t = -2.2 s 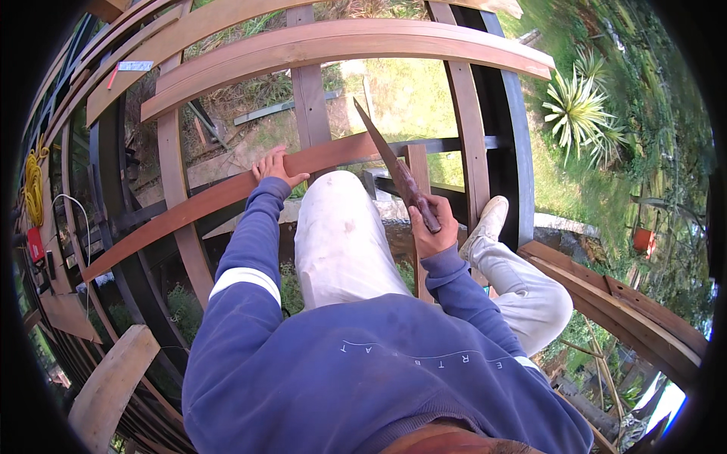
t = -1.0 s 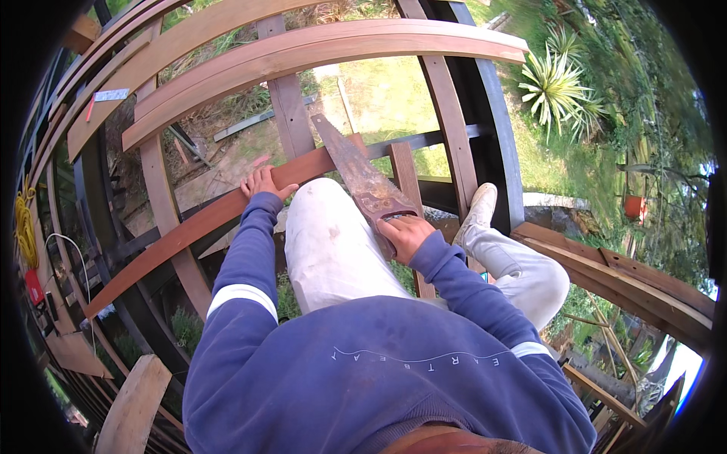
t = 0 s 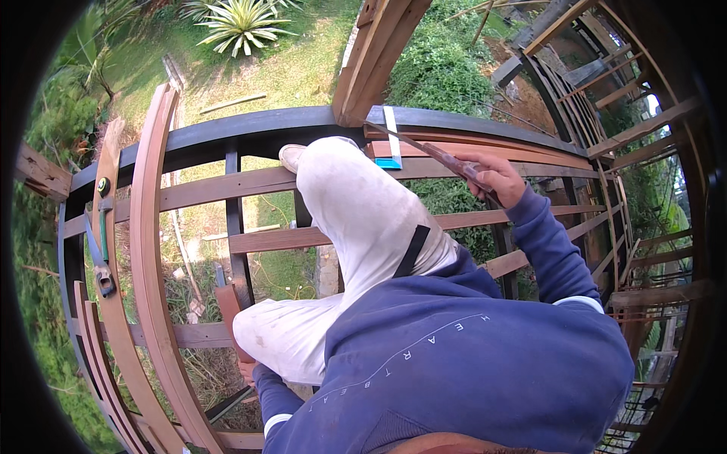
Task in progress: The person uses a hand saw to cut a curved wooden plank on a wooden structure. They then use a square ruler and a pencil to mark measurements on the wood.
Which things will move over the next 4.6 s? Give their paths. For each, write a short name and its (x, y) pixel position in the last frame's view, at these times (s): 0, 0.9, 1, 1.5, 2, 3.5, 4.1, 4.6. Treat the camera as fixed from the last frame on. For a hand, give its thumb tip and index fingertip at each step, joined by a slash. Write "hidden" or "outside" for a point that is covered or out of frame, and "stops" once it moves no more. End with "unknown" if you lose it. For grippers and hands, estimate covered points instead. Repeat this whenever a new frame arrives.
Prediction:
hand saw with reddish handle: (440, 155) (418, 131) stops
steel square ruler with teal handle: (393, 141) (393, 141) (393, 141) (388, 135) (399, 136) outside outside outside
left hand: (250, 352)/(237, 358) (258, 361)/(248, 364) (257, 361)/(248, 363) (246, 332)/(238, 334) (232, 330)/(227, 331) (280, 74)/(345, 104) (403, 41)/(382, 77) outside/(425, 12)
right hand: (479, 178)/(458, 157) (416, 179)/(421, 163) (414, 177)/(419, 162) (389, 146)/(397, 140) (397, 143)/(400, 145) unknown

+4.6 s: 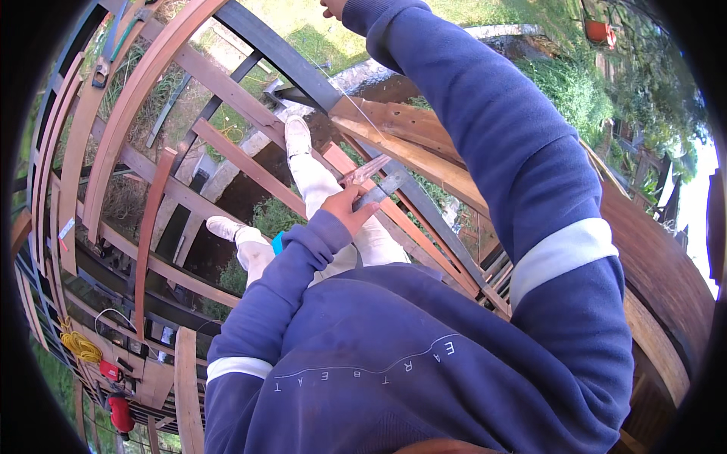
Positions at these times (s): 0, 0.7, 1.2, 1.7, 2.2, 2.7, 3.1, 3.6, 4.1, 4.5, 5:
steel square ruler with teal handle: (366, 201) (388, 189) (391, 187) (391, 187) (391, 187) (391, 187) (392, 186) (392, 187) (392, 187) (393, 186) (395, 205)
dark green pencil: hidden (390, 92) (425, 104) (425, 109) (426, 114) (426, 118) (426, 118) (426, 119) (425, 120) (425, 121) (425, 79)
left hand: (375, 205)/(364, 199) (397, 192)/(390, 189) (400, 189)/(394, 188) (401, 189)/(393, 188) (401, 189)/(393, 189) (401, 189)/(393, 190) (402, 189)/(394, 191) (400, 191)/(394, 192) (401, 191)/(394, 192) (402, 191)/(394, 193) (404, 209)/(400, 199)
right hand: outside (396, 104)/(405, 115) (410, 127)/(415, 127) (414, 132)/(417, 134) (421, 141)/(425, 140) (420, 144)/(426, 142) (420, 145)/(427, 143) (421, 145)/(426, 144) (421, 146)/(426, 145) (422, 147)/(426, 146) (406, 96)/(412, 99)

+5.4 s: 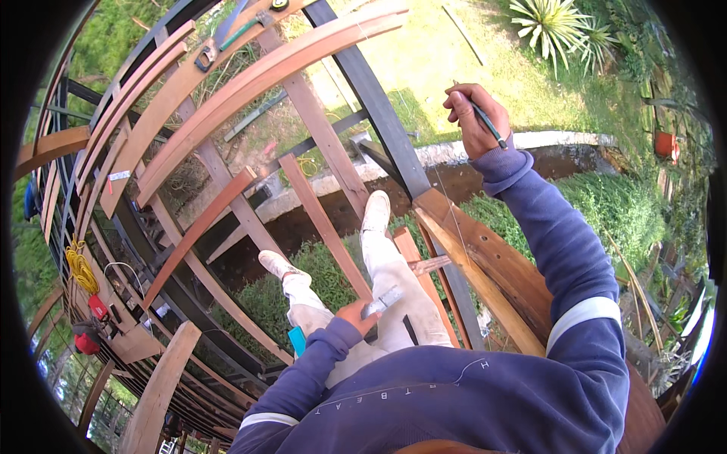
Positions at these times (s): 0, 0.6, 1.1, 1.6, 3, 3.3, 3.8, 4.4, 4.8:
steel square ruler with teal handle: (373, 308) (298, 296) (350, 291) (374, 278) (350, 330) (274, 280) (215, 292) (202, 310) (184, 274)
dark green pencil: (482, 116) (316, 293) (385, 329) (390, 334) (401, 317) (464, 372) hidden hidden hidden
left hand: (381, 318)/(370, 308) (299, 303)/(292, 304) (310, 231)/(322, 243) (362, 213)/(367, 232) (382, 313)/(386, 291) (278, 293)/(279, 268) (206, 311)/(204, 291) (202, 315)/(201, 299) (187, 283)/(188, 264)
right hand: (453, 99)/(448, 98) (302, 293)/(308, 287) (365, 322)/(366, 318) (377, 329)/(382, 314) (391, 309)/(389, 304) (463, 354)/(474, 353) unknown

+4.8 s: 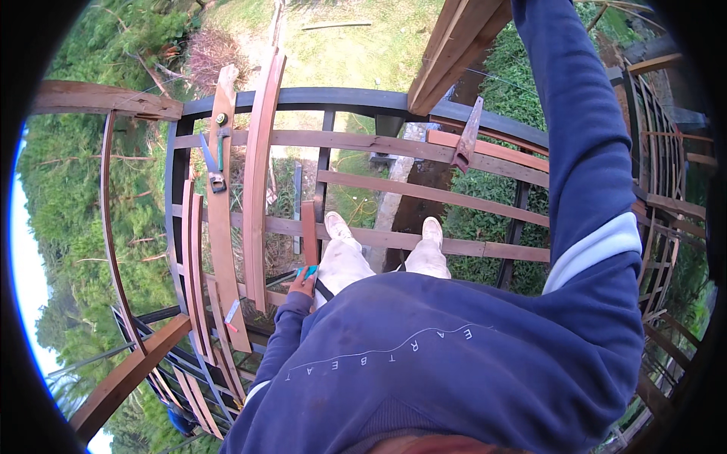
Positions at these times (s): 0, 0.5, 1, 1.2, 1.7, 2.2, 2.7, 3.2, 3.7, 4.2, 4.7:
steel square ruler with teal handle: (307, 272) (309, 182) (385, 130) (398, 110) (396, 100) (423, 79) (445, 65) (448, 60) stops
dark green pencil: hidden hidden hidden hidden (406, 135) (419, 126) (440, 119) (440, 114) (444, 118) stops
left hand: (313, 275)/(306, 265) (315, 201)/(312, 187) (389, 131)/(384, 125) (402, 109)/(399, 106) (388, 60)/(395, 69) (414, 47)/(416, 39) (443, 32)/(448, 32) (448, 24)/(450, 25) stops

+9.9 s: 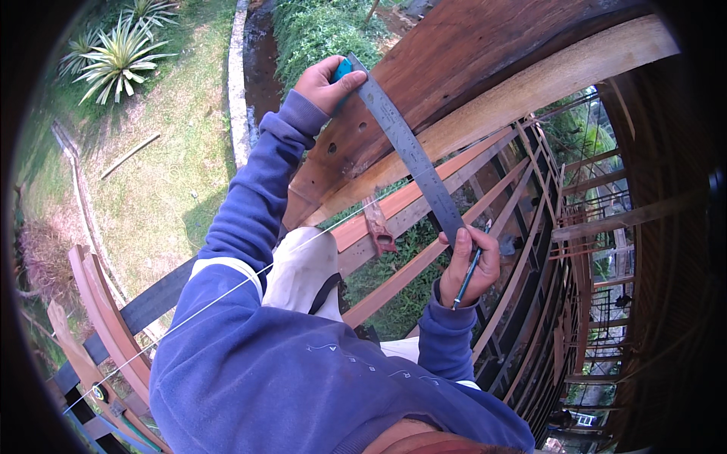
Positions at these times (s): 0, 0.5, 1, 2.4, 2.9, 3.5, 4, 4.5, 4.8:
steel square ruler with teal handle: (409, 148) (412, 147) (413, 146) (413, 145) (409, 140) (410, 143) (411, 153) (379, 153) (350, 151)
dark green pencil: (469, 270) (523, 277) (472, 199) (447, 200) (429, 163) (440, 180) (503, 230) (452, 304) (422, 303)
left hand: (364, 75)/(359, 77) (367, 77)/(361, 77) (371, 79)/(359, 82) (372, 79)/(358, 84) (371, 80)/(362, 81) (370, 79)/(357, 84) (366, 79)/(357, 81) (340, 70)/(339, 73) (320, 61)/(326, 61)
right hand: (461, 233)/(466, 229) (519, 252)/(526, 233) (464, 189)/(466, 176) (439, 188)/(444, 186) (423, 157)/(423, 149) (432, 172)/(435, 166) (492, 221)/(500, 214) (452, 294)/(449, 290) (420, 295)/(416, 291)

